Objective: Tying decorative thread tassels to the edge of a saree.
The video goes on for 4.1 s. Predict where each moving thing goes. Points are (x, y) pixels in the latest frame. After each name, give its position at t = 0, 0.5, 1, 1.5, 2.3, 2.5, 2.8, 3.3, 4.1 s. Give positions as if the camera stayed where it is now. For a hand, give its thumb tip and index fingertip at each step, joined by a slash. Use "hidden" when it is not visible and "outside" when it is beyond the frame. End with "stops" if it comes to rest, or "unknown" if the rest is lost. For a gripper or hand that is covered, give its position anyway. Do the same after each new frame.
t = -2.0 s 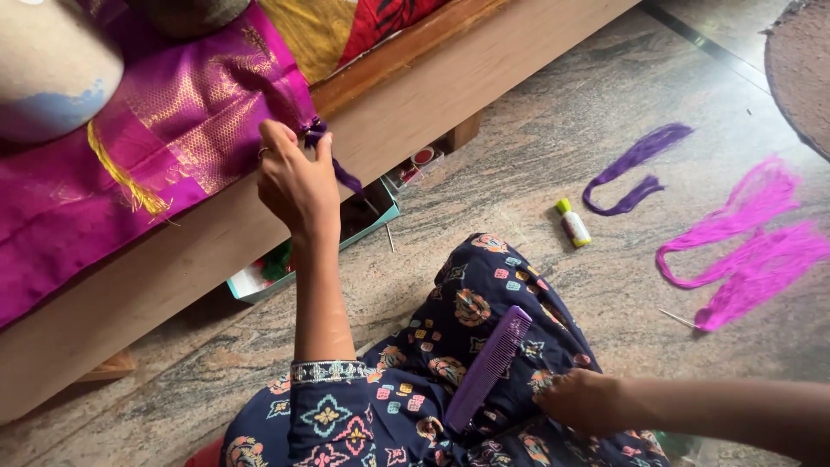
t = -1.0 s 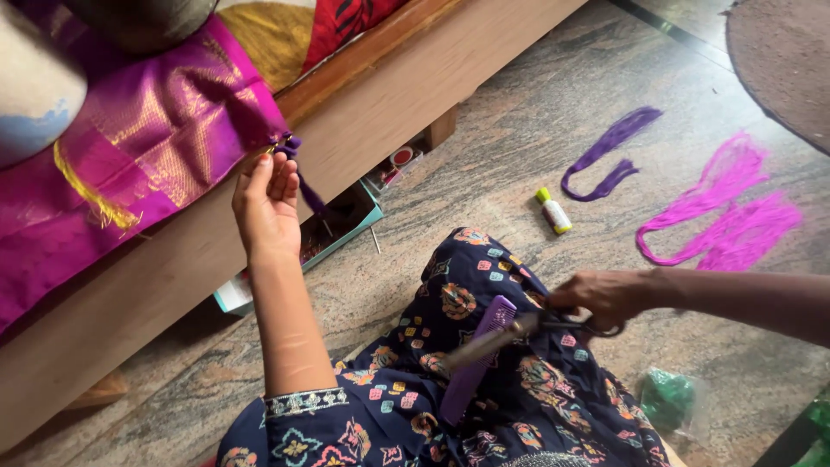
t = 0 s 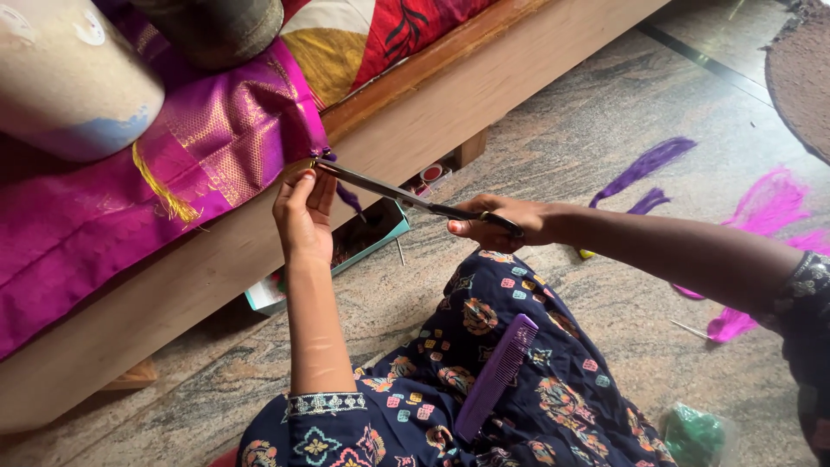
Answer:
black-handled scissors: (434, 208) (428, 208) (435, 216) (503, 371) (501, 364) (499, 364) (495, 366) (492, 369) (464, 143)
short purple thread bundle with needle: (348, 196) (348, 196) (348, 196) (348, 196) (348, 196) (348, 196) (348, 196) (348, 196) (324, 184)
left hand: (307, 176)/(306, 170) (309, 180)/(308, 174) (314, 192)/(313, 192) (311, 260)/(312, 258) (321, 217)/(325, 221) (320, 174)/(320, 170) (330, 155)/(323, 178) (323, 147)/(329, 164) (335, 164)/(350, 162)
right hand: (449, 223)/(469, 236) (445, 229)/(467, 237) (459, 241)/(480, 250) (540, 385)/(541, 372) (539, 382)/(545, 362) (538, 380)/(543, 361) (533, 384)/(537, 364) (531, 384)/(537, 367) (506, 173)/(523, 150)

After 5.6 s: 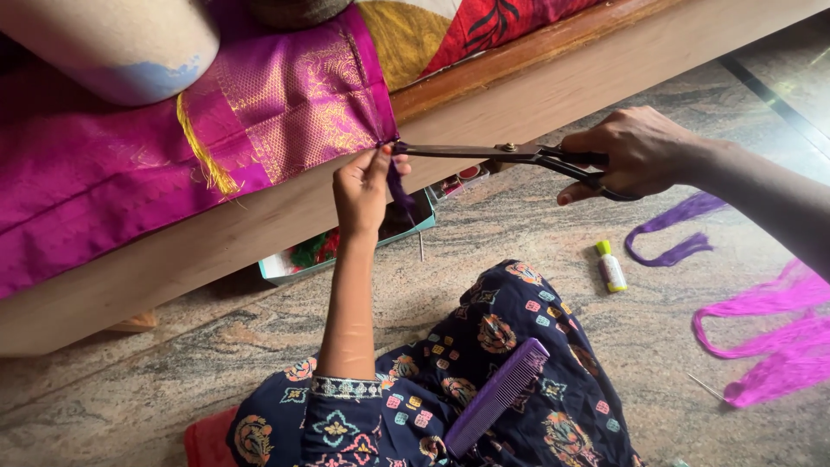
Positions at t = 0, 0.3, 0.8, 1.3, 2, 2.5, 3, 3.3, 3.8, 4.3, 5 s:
black-handled scissors: (519, 156) (509, 152) (481, 152) (470, 155) (473, 157) (483, 170) (538, 316) hidden hidden hidden hidden
short purple thread bundle with needle: (399, 192) (394, 204) (396, 202) (397, 215) (395, 214) (399, 220) (391, 218) (390, 226) (396, 259) (474, 263) (469, 276)
left hand: (385, 148)/(400, 150) (383, 160)/(402, 161) (386, 167)/(403, 160) (383, 174)/(397, 167) (384, 170)/(398, 170) (380, 172)/(396, 175) (377, 187)/(394, 187) (373, 192)/(390, 191) (362, 229)/(373, 227) (358, 245)/(355, 245) (377, 161)/(371, 153)
right hand: (562, 207)/(589, 174) (555, 199)/(579, 168) (533, 192)/(549, 161) (527, 188)/(537, 157) (531, 195)/(549, 163) (525, 210)/(545, 187) (552, 351)/(558, 330) (543, 436)/(533, 419) (441, 295)/(447, 304) (493, 292)/(500, 292) (479, 284)/(487, 292)

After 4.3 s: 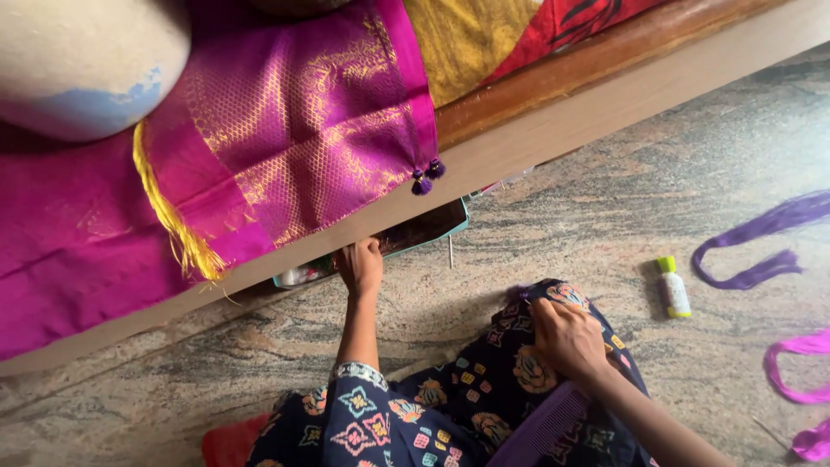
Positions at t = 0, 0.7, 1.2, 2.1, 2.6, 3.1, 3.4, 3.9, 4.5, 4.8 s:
short purple thread bundle with needle: (519, 296) (515, 321) outside stops
magenta saree with gold border: (188, 188) (188, 188) (188, 188) (188, 188) (188, 188) (120, 180) (116, 188) (105, 190) stops
left hand: (375, 239)/(370, 237) (404, 176)/(397, 160) (382, 153)/(403, 154) (403, 163)/(408, 159) (400, 166)/(408, 158) (371, 157)/(394, 157) (378, 149)/(400, 149) (409, 155)/(431, 154) (395, 183)/(395, 169) (389, 156)/(414, 148)
right hand: (533, 314)/(540, 314) (517, 305)/(525, 312) (400, 466)/(386, 432) (444, 178)/(433, 176) (434, 135)/(420, 136) (446, 133)/(438, 135) (463, 125)/(446, 129) (478, 135)/(465, 141) (429, 151)/(448, 137) (454, 174)/(469, 163)

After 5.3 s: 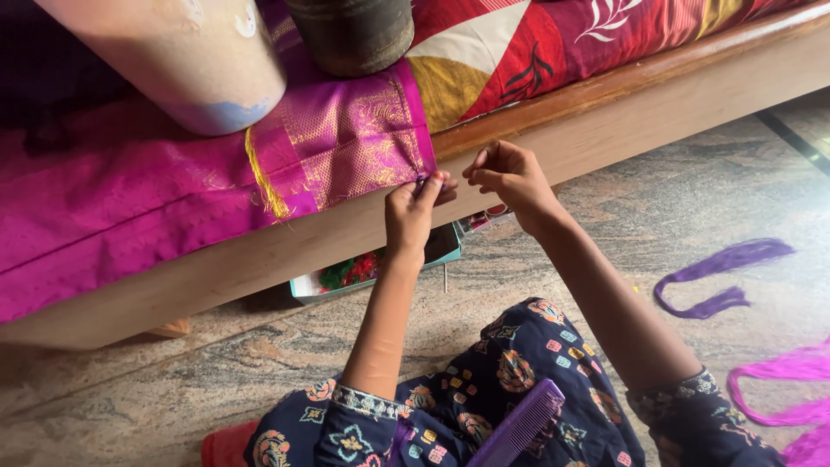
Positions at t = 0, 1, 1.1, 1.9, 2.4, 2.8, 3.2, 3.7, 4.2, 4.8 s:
magenta saree with gold border: (220, 184) (203, 190) (202, 190) (192, 198) (190, 199) (188, 200) (213, 189) stops
left hand: (439, 177)/(449, 178) (384, 186)/(380, 167) (384, 182)/(381, 161) (377, 150)/(378, 148) (377, 150)/(378, 148) (379, 153)/(380, 151) (409, 209)/(409, 205) (425, 183)/(427, 176) (430, 187)/(430, 181) (400, 173)/(419, 168)
right hand: (474, 174)/(478, 167) (439, 178)/(425, 164) (440, 172)/(427, 160) (425, 134)/(426, 138) (426, 136)/(429, 143) (429, 139)/(432, 147) (461, 150)/(452, 150) (446, 163)/(447, 178) (444, 175)/(442, 183) (474, 189)/(464, 199)

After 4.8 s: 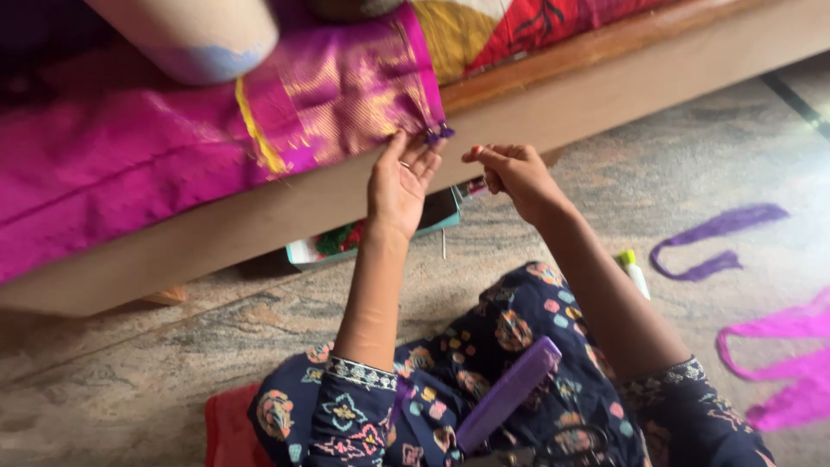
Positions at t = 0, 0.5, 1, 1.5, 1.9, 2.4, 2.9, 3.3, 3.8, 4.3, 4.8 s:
purple comb: (508, 394) (508, 394) (508, 394) (508, 394) (519, 384) (548, 326) (566, 305) (581, 287) (598, 274) (568, 305) (619, 272)
short purple thread bundle with needle: (402, 400) (402, 400) (404, 412) (420, 375) (436, 341) (580, 233) (597, 270) (587, 290) (592, 291) (585, 285) (545, 290)
left hand: (398, 132)/(418, 127) (340, 285)/(351, 274) (308, 373)/(317, 357) (433, 356)/(438, 336) (420, 315)/(427, 311) (551, 237)/(558, 238) (544, 306)/(548, 307) (535, 316)/(539, 320) (538, 316)/(541, 322) (523, 311)/(526, 316) (495, 307)/(497, 313)
right hand: (475, 150)/(464, 162) (427, 417)/(410, 406) (417, 463)/(399, 462) (427, 347)/(420, 335) (498, 369)/(503, 361) (574, 348)/(572, 342) (597, 316)/(601, 319) (602, 312)/(600, 311) (603, 299)/(603, 303) (601, 307)/(599, 325) (616, 294)/(612, 295)

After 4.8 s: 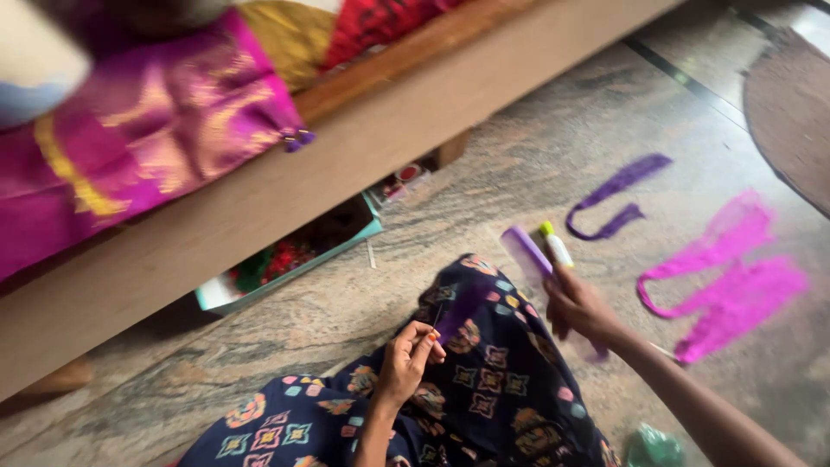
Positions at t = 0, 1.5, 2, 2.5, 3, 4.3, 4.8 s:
purple comb: (542, 270) (471, 384) (471, 384) (471, 384) (471, 384) (471, 384) hidden
short purple thread bundle with needle: (462, 309) (346, 218) (336, 209) (332, 209) (335, 206) hidden (334, 212)
magenta saree with gold border: (123, 156) (65, 208) (58, 209) (58, 210) (63, 208) (74, 213) (75, 217)
left hand: (432, 331)/(436, 336) (299, 164)/(307, 166) (296, 163)/(307, 172) (290, 163)/(299, 161) (292, 162)/(299, 165) (280, 155)/(296, 154) (293, 138)/(286, 134)
right hand: (545, 291)/(544, 292) (325, 175)/(321, 174) (317, 175)/(311, 169) (312, 174)/(304, 166) (312, 173)/(304, 165) (297, 165)/(291, 158) (305, 168)/(302, 164)

